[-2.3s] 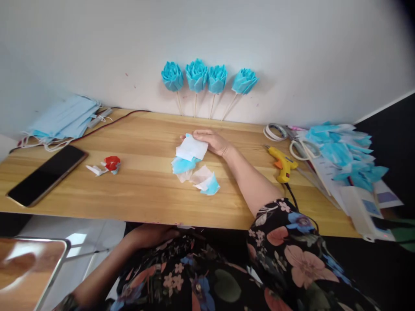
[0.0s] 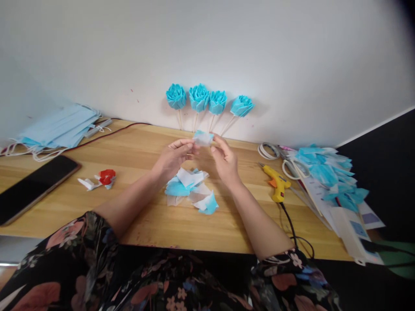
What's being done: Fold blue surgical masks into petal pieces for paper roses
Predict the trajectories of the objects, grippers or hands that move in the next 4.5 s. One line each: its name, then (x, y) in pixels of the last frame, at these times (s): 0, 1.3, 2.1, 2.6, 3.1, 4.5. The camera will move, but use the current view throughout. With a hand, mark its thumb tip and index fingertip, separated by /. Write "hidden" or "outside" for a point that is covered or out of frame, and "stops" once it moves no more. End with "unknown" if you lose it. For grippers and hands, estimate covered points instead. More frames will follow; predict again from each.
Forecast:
blue and white square of mask fabric: (203, 138) (198, 152) (203, 148) (206, 146) (206, 146) (202, 148)
left hand: (195, 145)/(194, 145) (196, 150)/(197, 135) (197, 148)/(194, 135) (189, 139)/(190, 147) (195, 143)/(193, 148) unknown
right hand: (211, 147)/(207, 138) (220, 140)/(214, 134) (213, 143)/(212, 149) (217, 142)/(215, 147) (217, 142)/(214, 148) (213, 145)/(211, 150)

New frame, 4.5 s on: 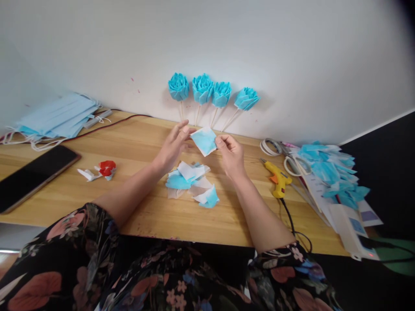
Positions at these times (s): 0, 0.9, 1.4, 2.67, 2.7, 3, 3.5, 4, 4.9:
blue and white square of mask fabric: (204, 141) (207, 146) (205, 144) (201, 142) (201, 143) (202, 146) (200, 152) stops
right hand: (216, 138)/(213, 143) (213, 139)/(213, 149) (221, 135)/(212, 149) (208, 146)/(207, 138) (209, 146)/(208, 140) (212, 141)/(211, 142) (207, 145)/(207, 150) stops

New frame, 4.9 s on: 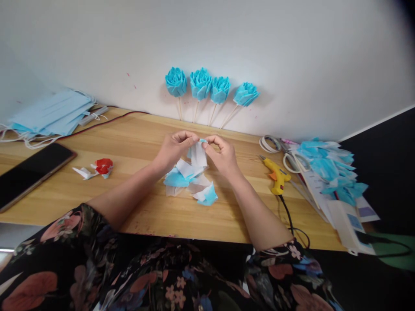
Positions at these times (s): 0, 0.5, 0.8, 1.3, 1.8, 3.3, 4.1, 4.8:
blue and white square of mask fabric: (198, 152) (199, 155) (199, 155) (218, 138) (214, 140) (203, 146) (197, 153) (198, 153)
tiny blue mask scrap: hidden hidden hidden (201, 140) (195, 134) (193, 135) hidden hidden
right hand: (204, 143)/(203, 146) (203, 145)/(203, 148) (203, 144)/(201, 147) (229, 129)/(226, 133) (225, 132)/(223, 140) (209, 141)/(218, 123) (202, 144)/(202, 146) (204, 143)/(204, 145)

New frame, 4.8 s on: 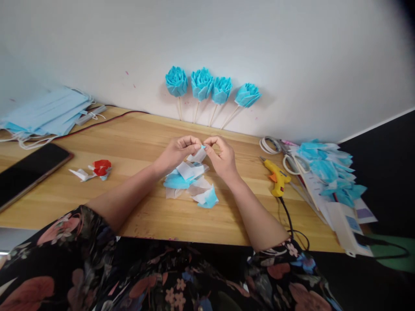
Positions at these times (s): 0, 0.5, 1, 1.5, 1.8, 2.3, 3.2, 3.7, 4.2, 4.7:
left hand: (203, 146)/(199, 150) (202, 144)/(198, 147) (200, 146)/(200, 150) (200, 145)/(202, 147) (200, 145)/(201, 148) (199, 145)/(198, 150) (201, 147)/(208, 146) (201, 150)/(209, 146) (203, 150)/(208, 146) (204, 145)/(197, 145)

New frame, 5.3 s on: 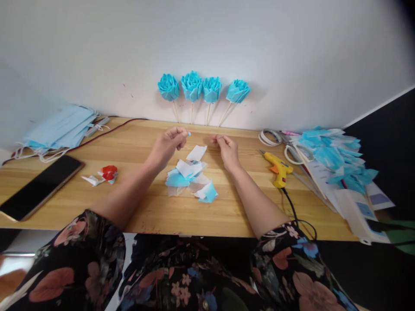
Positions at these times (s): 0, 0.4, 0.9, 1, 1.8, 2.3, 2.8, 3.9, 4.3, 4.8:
blue and white square of mask fabric: (196, 153) (196, 153) (196, 153) (196, 153) (196, 153) (196, 153) (196, 153) (202, 145) (196, 138) (202, 142)
tiny blue mask scrap: (189, 134) (102, 124) (117, 162) (117, 162) hidden hidden hidden hidden hidden hidden
left hand: (190, 133)/(186, 137) (98, 120)/(101, 131) (88, 160)/(88, 163) (87, 159)/(89, 165) (113, 149)/(117, 154) (113, 164)/(120, 163) (88, 170)/(88, 181) (201, 145)/(198, 140) (196, 137)/(190, 138) (202, 144)/(195, 131)
right hand: (218, 133)/(213, 139) (217, 135)/(212, 139) (216, 135)/(212, 140) (216, 136)/(212, 140) (214, 137)/(210, 141) (215, 135)/(211, 140) (217, 135)/(212, 139) (207, 140)/(208, 123) (203, 142)/(206, 129) (212, 137)/(209, 138)

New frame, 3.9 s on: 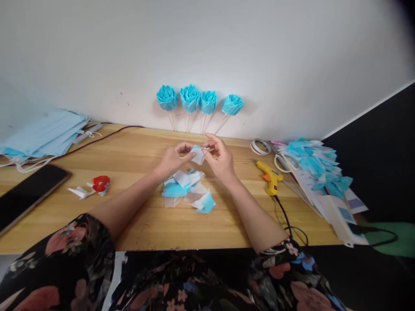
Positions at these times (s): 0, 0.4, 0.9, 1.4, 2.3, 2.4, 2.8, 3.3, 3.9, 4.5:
blue and white square of mask fabric: (198, 155) (193, 148) (199, 152) (196, 153) (204, 151) (203, 151) (204, 151) (202, 153) (201, 152) (197, 157)
left hand: (198, 154)/(194, 149) (193, 147)/(187, 147) (199, 154)/(192, 141) (192, 149)/(191, 149) (195, 151)/(192, 149) (195, 151)/(192, 149) (199, 158)/(195, 151) (195, 151)/(193, 153) (195, 148)/(195, 140) (196, 150)/(192, 153)
right hand: (204, 150)/(204, 133) (200, 152)/(203, 140) (209, 148)/(206, 148) (203, 150)/(203, 144) (210, 145)/(211, 146) (210, 145)/(211, 147) (208, 146)/(209, 147) (207, 147)/(208, 149) (207, 146)/(208, 149) (207, 146)/(204, 148)

